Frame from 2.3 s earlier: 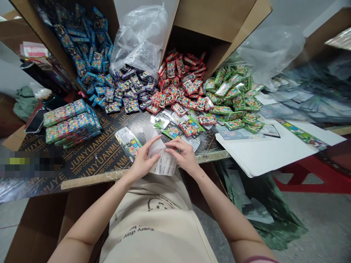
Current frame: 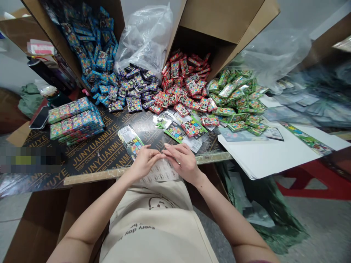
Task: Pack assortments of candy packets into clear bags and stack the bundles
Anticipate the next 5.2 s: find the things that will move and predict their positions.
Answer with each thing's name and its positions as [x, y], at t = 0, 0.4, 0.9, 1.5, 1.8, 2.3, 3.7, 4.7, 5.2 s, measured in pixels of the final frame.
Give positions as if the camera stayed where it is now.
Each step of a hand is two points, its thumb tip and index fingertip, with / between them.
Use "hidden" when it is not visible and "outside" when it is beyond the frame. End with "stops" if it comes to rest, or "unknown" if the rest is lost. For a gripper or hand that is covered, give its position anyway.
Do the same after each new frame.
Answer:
white label sheet: [162, 169] [159, 173] [155, 179] [155, 181] [156, 182] [154, 172] [156, 151] [158, 161] [160, 163]
left hand: [166, 153]/[159, 165] [166, 156]/[161, 163] [165, 159]/[162, 167] [163, 160]/[163, 163] [162, 157]/[162, 160] [155, 150]/[156, 156] [154, 151]/[150, 143] [150, 148]/[149, 154] [151, 150]/[149, 151]
right hand: [167, 155]/[163, 145] [167, 153]/[171, 133] [167, 156]/[162, 142] [166, 156]/[160, 144] [166, 160]/[155, 159] [164, 157]/[183, 127] [170, 147]/[194, 126] [166, 152]/[185, 124] [174, 143]/[191, 118]

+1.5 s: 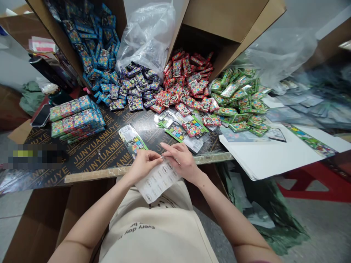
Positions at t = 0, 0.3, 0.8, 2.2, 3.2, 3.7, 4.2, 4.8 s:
white label sheet: [157, 180] [157, 182] [156, 172] [157, 151] [160, 160] [162, 163] [174, 149] [161, 154]
red candy packet: [192, 128] [192, 128] [192, 128] [192, 128] [192, 128] [194, 126] [195, 125] [174, 140]
left hand: [164, 159]/[164, 163] [163, 156]/[163, 160] [156, 149]/[157, 155] [155, 150]/[152, 143] [151, 147]/[151, 153] [152, 149]/[150, 151] [162, 140]/[161, 142] [133, 132]/[128, 127]
right hand: [167, 155]/[162, 143] [167, 160]/[156, 158] [166, 156]/[185, 126] [171, 146]/[196, 126] [168, 151]/[187, 123] [176, 143]/[193, 118] [189, 130]/[206, 111] [176, 137]/[194, 119]

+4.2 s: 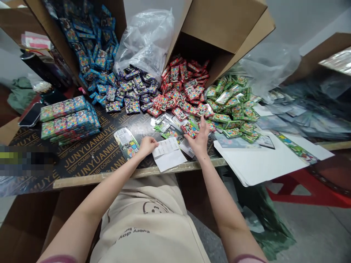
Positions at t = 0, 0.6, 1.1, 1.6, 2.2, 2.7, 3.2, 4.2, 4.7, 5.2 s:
clear bag filled with candy packets: [128, 144] [120, 148] [79, 172] hidden hidden hidden hidden [70, 152] hidden hidden
white label sheet: [169, 154] [151, 163] stops
red candy packet: [190, 129] [166, 145] hidden hidden hidden [150, 160] stops
left hand: [157, 144]/[156, 146] [128, 135]/[123, 129] [131, 132]/[133, 121] [132, 135]/[129, 132] [133, 140]/[130, 142] [133, 140]/[134, 145] [131, 143]/[130, 144] [98, 128]/[97, 130] [124, 164]/[118, 160] [120, 146]/[109, 131]
right hand: [184, 134]/[200, 116] [171, 141]/[189, 124] [146, 122]/[165, 102] [136, 129]/[154, 102] [141, 140]/[147, 118] [134, 129]/[148, 88] [124, 135]/[137, 102] [156, 128]/[172, 115] [148, 130]/[176, 110] [129, 144]/[150, 113]

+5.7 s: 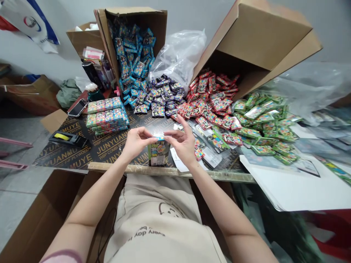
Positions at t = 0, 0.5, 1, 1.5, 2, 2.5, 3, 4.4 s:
clear bag filled with candy packets: [159, 150] [162, 152] [164, 152] [165, 153] [164, 154] [165, 153] [165, 153] [168, 154]
left hand: [160, 140]/[152, 139] [160, 144]/[159, 142] [160, 144]/[159, 142] [161, 144]/[151, 138] [160, 143]/[153, 138] [159, 144]/[159, 140] [161, 145]/[163, 140] [168, 145]/[168, 147]
right hand: [164, 136]/[176, 115] [168, 137]/[175, 119] [173, 137]/[179, 124] [175, 134]/[181, 124] [165, 146]/[167, 130] [163, 134]/[164, 127] [171, 140]/[172, 134] [183, 145]/[182, 136]

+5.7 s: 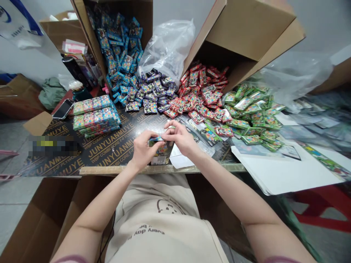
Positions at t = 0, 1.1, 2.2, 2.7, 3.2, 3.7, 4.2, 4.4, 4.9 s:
clear bag filled with candy packets: [161, 150] [90, 115] stops
clear bag with green and black card: [204, 145] [212, 150] [156, 177] [151, 178] [157, 172] [158, 168] [158, 147] [155, 138] [156, 147]
left hand: [162, 142]/[157, 136] [143, 144]/[139, 132] unknown
right hand: [159, 135]/[164, 129] [206, 148]/[205, 143] [183, 167]/[172, 159] [167, 157]/[168, 146] [159, 167]/[158, 149] [160, 151]/[159, 151] [158, 161]/[159, 157] [157, 151]/[157, 145] [168, 125]/[159, 126]

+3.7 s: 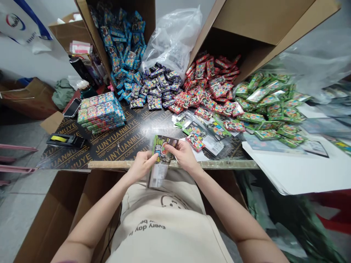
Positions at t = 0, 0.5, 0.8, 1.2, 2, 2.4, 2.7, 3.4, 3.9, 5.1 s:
clear bag with green and black card: [161, 162] [161, 142] [158, 133] [159, 142] [159, 140] [161, 141] [161, 142] [138, 151] [144, 143] [139, 148]
blue and purple candy packets: hidden hidden hidden hidden hidden hidden hidden [134, 103] [133, 100] [148, 117]
left hand: [160, 154]/[154, 165] [156, 150]/[156, 148] [157, 143]/[155, 136] [152, 130]/[157, 129] [159, 130]/[156, 126] [156, 134]/[157, 136] [158, 135]/[159, 137] [136, 144]/[130, 133] [152, 155]/[153, 134] [145, 154]/[148, 142]
right hand: [163, 146]/[163, 146] [162, 156]/[163, 152] [161, 147]/[161, 141] [171, 119]/[163, 121] [166, 127]/[165, 125] [167, 131]/[167, 130] [174, 136]/[169, 134] [145, 133]/[148, 122] [125, 103]/[128, 90] [148, 126]/[147, 114]

